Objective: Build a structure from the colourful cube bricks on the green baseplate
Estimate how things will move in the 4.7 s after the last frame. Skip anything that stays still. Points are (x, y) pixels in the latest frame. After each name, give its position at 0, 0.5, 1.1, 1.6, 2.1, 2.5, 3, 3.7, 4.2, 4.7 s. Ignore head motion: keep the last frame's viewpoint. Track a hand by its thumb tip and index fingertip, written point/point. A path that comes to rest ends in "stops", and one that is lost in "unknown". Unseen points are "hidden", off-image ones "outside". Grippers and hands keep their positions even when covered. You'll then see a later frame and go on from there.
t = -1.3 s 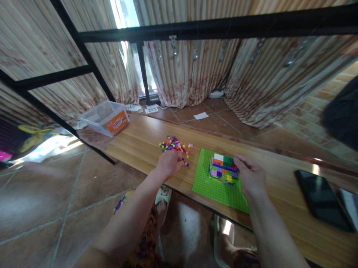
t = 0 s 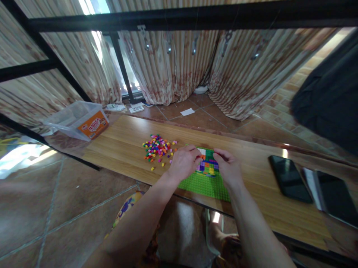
left hand: (202, 158)/(200, 159) (198, 157)/(199, 157) (199, 156)/(200, 157) (198, 156)/(199, 157) (199, 157)/(200, 157) (171, 151)/(174, 151) (164, 153)/(165, 155) (200, 156)/(201, 156) (203, 158)/(207, 155) (197, 159)/(201, 160)

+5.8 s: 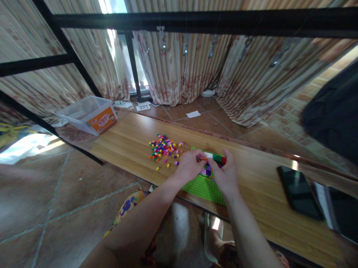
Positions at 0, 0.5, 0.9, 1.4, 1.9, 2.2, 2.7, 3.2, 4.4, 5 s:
left hand: (204, 162)/(206, 160) (204, 162)/(206, 161) (205, 162)/(207, 161) (173, 151)/(175, 152) (173, 151)/(172, 152) (175, 150)/(175, 152) (202, 161)/(202, 163) (206, 162)/(205, 163) stops

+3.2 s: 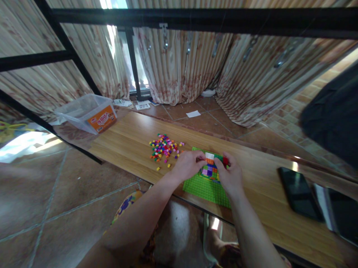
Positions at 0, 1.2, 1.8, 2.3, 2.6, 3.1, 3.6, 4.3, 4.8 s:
small orange cube brick: hidden hidden hidden hidden hidden hidden (198, 151) (214, 162) (211, 162)
left hand: (207, 162)/(206, 164) (206, 162)/(206, 163) (205, 162)/(207, 163) (202, 160)/(205, 162) (178, 150)/(183, 152) (183, 153)/(183, 152) (197, 153)/(200, 152) (216, 161)/(214, 157) (204, 163)/(203, 156)
right hand: (216, 158)/(222, 153) (208, 158)/(219, 151) (208, 157)/(219, 150) (209, 157)/(219, 151) (224, 154)/(226, 153) (221, 156)/(223, 154) (229, 155)/(230, 152) (216, 166)/(213, 163) (215, 165)/(213, 165)

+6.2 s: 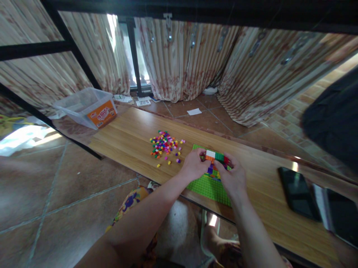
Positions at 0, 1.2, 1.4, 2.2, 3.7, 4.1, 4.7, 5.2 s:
small orange cube brick: hidden hidden hidden hidden (176, 150) (208, 159) stops
left hand: (208, 162)/(209, 155) (208, 161)/(208, 155) (208, 161)/(208, 155) (199, 158)/(201, 150) (174, 152)/(177, 150) (206, 161)/(211, 163) (208, 161)/(215, 158) (208, 161)/(214, 150)
right hand: (216, 161)/(223, 153) (214, 159)/(222, 153) (214, 160)/(221, 153) (224, 158)/(223, 153) (223, 156)/(222, 154) (222, 157)/(221, 153) (221, 158)/(222, 153) (215, 159)/(222, 151)

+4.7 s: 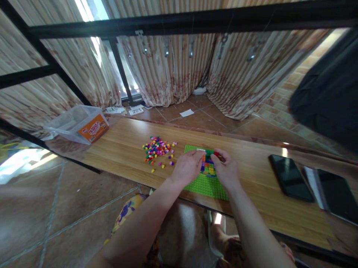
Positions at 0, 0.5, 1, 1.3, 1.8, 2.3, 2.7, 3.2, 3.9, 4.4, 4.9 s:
left hand: (200, 160)/(206, 156) (200, 159)/(204, 148) (199, 160)/(202, 147) (199, 160)/(201, 148) (178, 148)/(181, 140) (166, 149)/(169, 146) (162, 150)/(167, 149) (170, 150)/(171, 149) (192, 156)/(196, 158) (198, 160)/(200, 161) (196, 159)/(199, 160)
right hand: (212, 155)/(213, 150) (206, 157)/(213, 148) (205, 158)/(212, 148) (205, 158)/(212, 148) (213, 154)/(217, 149) stops

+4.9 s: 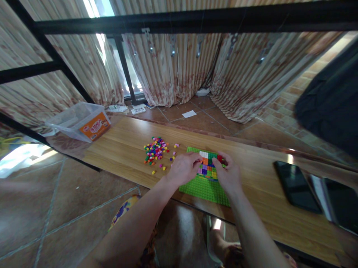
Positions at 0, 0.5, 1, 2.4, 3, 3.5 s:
left hand: (199, 162)/(202, 164) (201, 162)/(202, 165) (202, 162)/(203, 166) (195, 159)/(199, 157) (165, 145)/(167, 143) (168, 144)/(169, 146)

